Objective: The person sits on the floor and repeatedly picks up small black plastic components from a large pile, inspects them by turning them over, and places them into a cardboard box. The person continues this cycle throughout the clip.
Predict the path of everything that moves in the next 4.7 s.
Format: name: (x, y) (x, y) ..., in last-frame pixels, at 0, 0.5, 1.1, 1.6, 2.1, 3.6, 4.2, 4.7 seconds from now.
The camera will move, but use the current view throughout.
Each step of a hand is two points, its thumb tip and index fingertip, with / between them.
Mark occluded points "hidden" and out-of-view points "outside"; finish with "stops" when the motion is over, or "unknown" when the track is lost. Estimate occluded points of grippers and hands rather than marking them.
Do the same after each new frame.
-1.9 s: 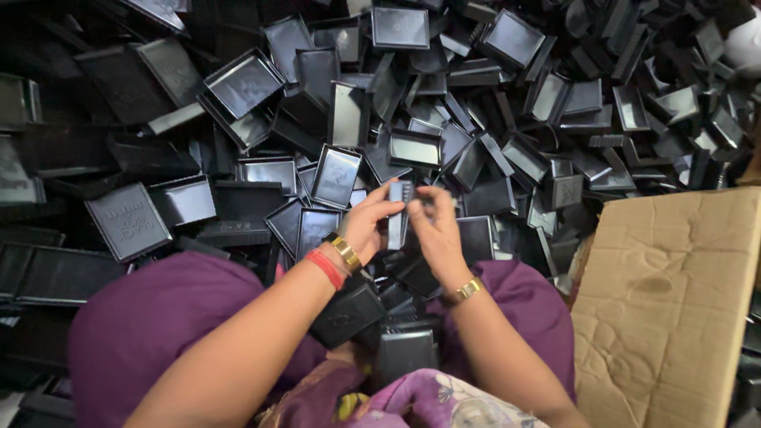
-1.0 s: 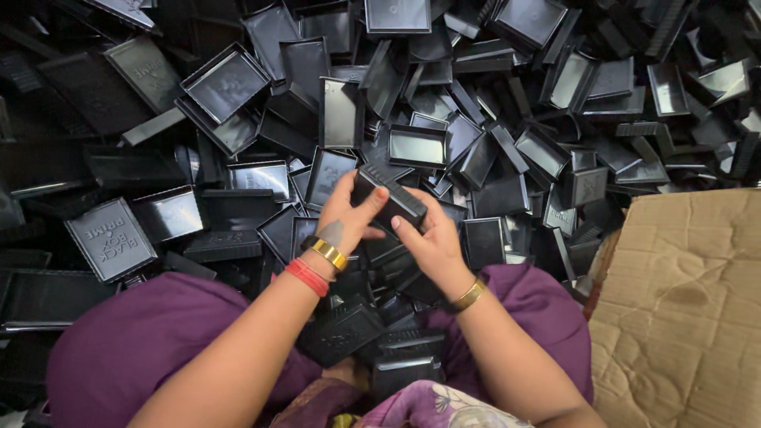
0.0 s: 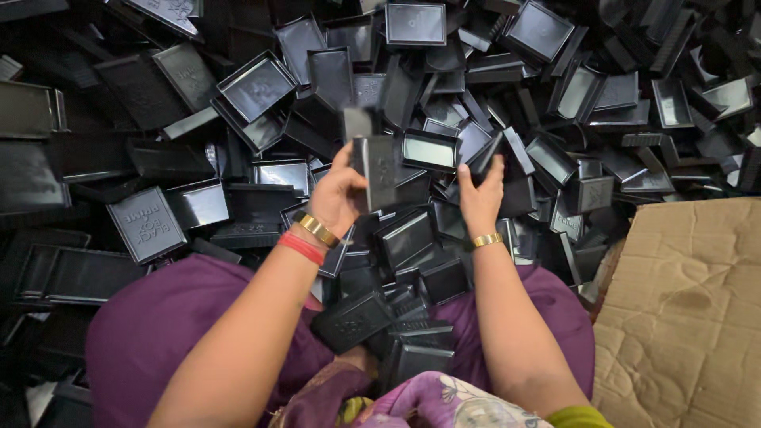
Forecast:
embossed black plastic lid: (375, 172) (352, 122) stops
black plastic box half: (485, 157) (460, 155) (403, 187) hidden hidden hidden hidden hidden
ribbed black plastic box base: hidden (367, 190) (357, 194) (334, 187) (380, 201) hidden (347, 188) (379, 192)
black plastic box lid: hidden hidden hidden hidden hidden (333, 164) (390, 205) (380, 200)
left hand: (374, 177)/(357, 149) (376, 211)/(347, 174) (352, 156)/(355, 137) (299, 146)/(309, 142) (369, 163)/(365, 147) unknown
right hand: (461, 165)/(498, 149) (457, 174)/(479, 159) (425, 205)/(417, 180) (392, 247)/(386, 244) (455, 169)/(459, 168) (323, 187)/(337, 143) (387, 214)/(380, 186) (387, 209)/(391, 187)

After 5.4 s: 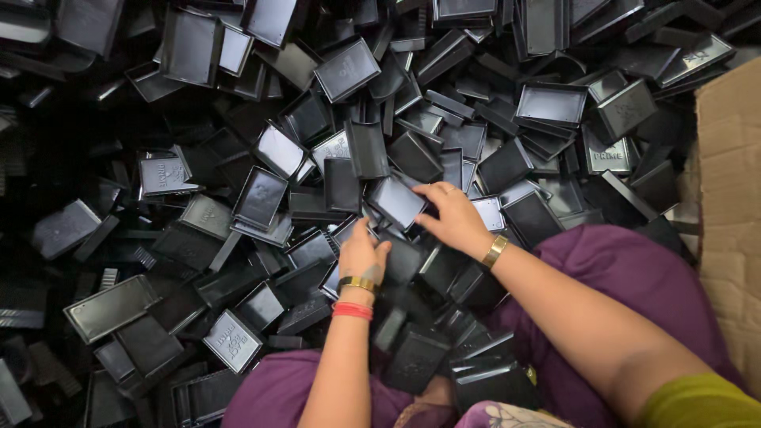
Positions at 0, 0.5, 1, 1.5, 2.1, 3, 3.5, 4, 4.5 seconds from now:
black plastic box half: (396, 202) (419, 262) (414, 226) (413, 226) (426, 206) (401, 207) (395, 215) (426, 185) (414, 199)
black plastic box lid: hidden hidden hidden hidden hidden hidden hidden (336, 219) (374, 217)
left hand: (389, 246)/(368, 221) (375, 228)/(371, 223) (327, 223)/(295, 213) (356, 236)/(334, 196) (350, 221)/(315, 199) (341, 215)/(347, 206) (327, 215)/(316, 212) (342, 203)/(325, 201) (373, 222)/(348, 205)
right hand: (418, 217)/(417, 187) (407, 229)/(388, 232) (422, 194)/(393, 202) (417, 205)/(395, 212) (427, 225)/(412, 195) (426, 215)/(422, 190) (411, 220)/(399, 203) (433, 184)/(419, 174) (425, 193)/(405, 184)

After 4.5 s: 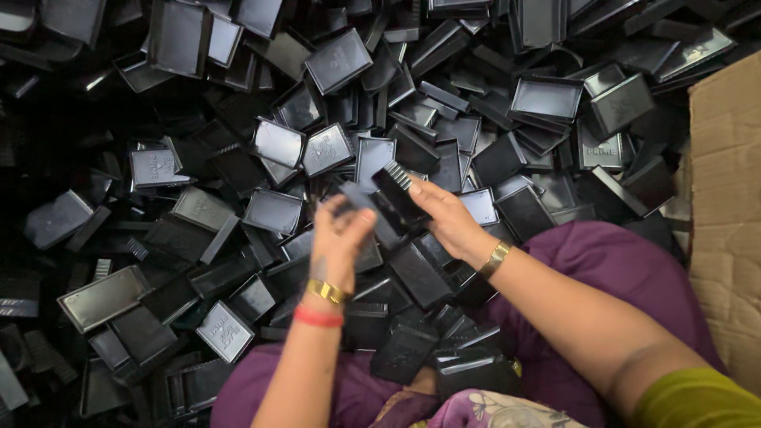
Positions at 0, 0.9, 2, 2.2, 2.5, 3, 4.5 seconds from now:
black plastic box half: (401, 196) (415, 286) stops
ribbed black plastic box base: hidden hidden (367, 185) (372, 195) (373, 196) (399, 210) hidden
black plastic box lid: hidden (398, 214) (421, 188) (405, 199) (401, 203) (405, 202) hidden
left hand: (365, 216)/(342, 199) (314, 228)/(304, 208) (348, 196)/(340, 183) (362, 200)/(351, 170) (379, 204)/(372, 173) (397, 211)/(376, 183) (334, 206)/(295, 191)
right hand: (417, 188)/(398, 178) (440, 178)/(423, 201) (433, 182)/(410, 176) (423, 199)/(397, 184) (411, 218)/(398, 189) (410, 237)/(397, 194) (457, 171)/(416, 166)

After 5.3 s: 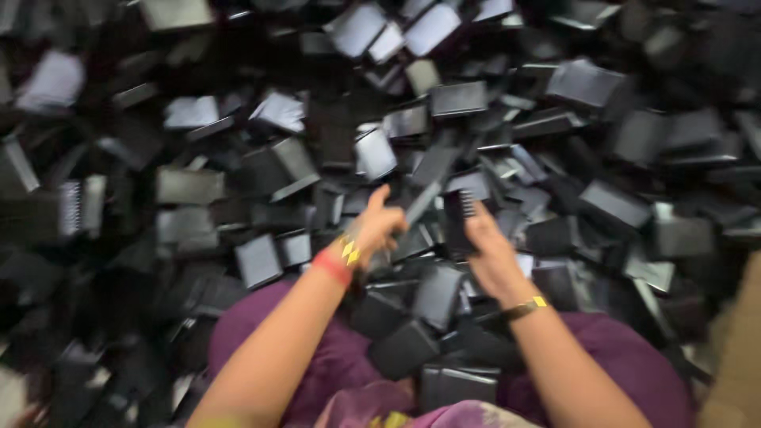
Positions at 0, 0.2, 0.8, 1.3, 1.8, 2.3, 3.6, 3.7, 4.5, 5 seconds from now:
ribbed black plastic box base: (461, 220) (446, 224) (443, 229) (419, 355) stops
black plastic box lid: (416, 212) (425, 226) (436, 243) hidden hidden hidden hidden hidden hidden hidden
black plastic box lid: hidden hidden hidden (448, 237) (497, 215) (512, 206) (483, 220) (486, 216) (481, 224) (488, 323)
ribbed black plastic box base: hidden hidden (431, 185) (431, 185) (431, 185) (435, 173) (461, 234) (466, 234) (480, 233) hidden
left hand: (401, 226)/(379, 191) (440, 253)/(416, 202) (438, 230)/(428, 211) (411, 214)/(398, 204) (449, 231)/(455, 242) (447, 183)/(422, 159) (458, 244)/(453, 203) (460, 243)/(453, 199) (478, 225)/(463, 226) (363, 257)/(357, 250)
right hand: (473, 219)/(462, 199) (449, 239)/(450, 206) (448, 266)/(452, 233) (503, 222)/(481, 230) (480, 234)/(472, 211) (500, 230)/(525, 189) (499, 234)/(484, 218) (501, 232)/(488, 216) (519, 222)/(507, 210) (471, 230)/(459, 232)

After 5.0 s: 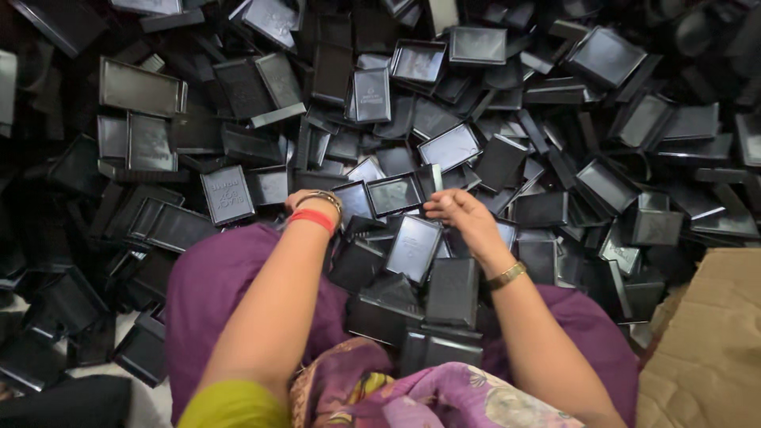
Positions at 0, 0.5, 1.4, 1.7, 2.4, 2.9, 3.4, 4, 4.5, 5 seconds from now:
black plastic box half: (430, 184) (425, 179) (461, 157) (474, 180) (472, 182) (460, 192) (453, 198) (470, 198) (458, 206) (484, 215)
ribbed black plastic box base: hidden (368, 184) (368, 184) (368, 184) (400, 137) (445, 174) (446, 193) hidden hidden hidden
left hand: (331, 209)/(325, 201) (319, 207)/(313, 188) (325, 151)/(321, 142) (357, 147)/(358, 123) (406, 171)/(384, 119) (442, 212)/(441, 155) (441, 201)/(427, 180) (438, 191)/(432, 178) (437, 199)/(440, 179) (409, 203)/(402, 174)
right hand: (447, 197)/(434, 198) (427, 203)/(421, 195) (484, 186)/(483, 171) (502, 192)/(504, 176) (460, 198)/(474, 170) (465, 210)/(462, 184) (464, 204)/(479, 179) (491, 197)/(487, 183) (444, 229)/(469, 172) (510, 190)/(487, 193)

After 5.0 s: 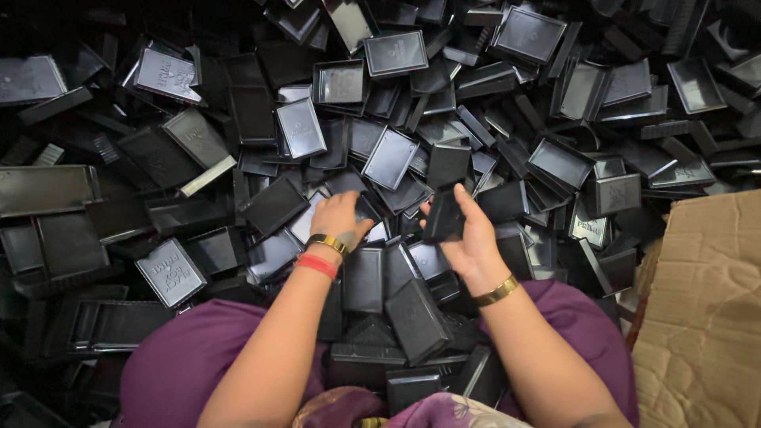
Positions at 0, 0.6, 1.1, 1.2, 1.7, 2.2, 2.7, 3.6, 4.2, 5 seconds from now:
black plastic box half: (444, 216) (433, 214) (396, 232) (397, 232) (399, 206) (403, 198) hidden hidden hidden hidden
black plastic box lid: hidden hidden hidden hidden hidden hidden hidden (389, 207) (435, 261) hidden
ribbed black plastic box base: hidden hidden hidden hidden hidden hidden hidden (405, 192) (451, 254) (451, 254)
left hand: (369, 219)/(355, 191) (377, 238)/(383, 208) (378, 226)/(375, 214) (372, 216)/(373, 207) (366, 196)/(377, 193) (402, 218)/(391, 187) (403, 229)/(393, 216) (385, 198)/(391, 193) (408, 213)/(411, 218) (399, 215)/(388, 215)
right hand: (462, 187)/(442, 193) (449, 189)/(432, 196) (423, 200)/(401, 201) (419, 209)/(403, 200) (438, 199)/(420, 187) (413, 218)/(409, 218) (436, 202)/(428, 192) (416, 216)/(409, 191) (476, 184)/(438, 183) (438, 207)/(407, 198)

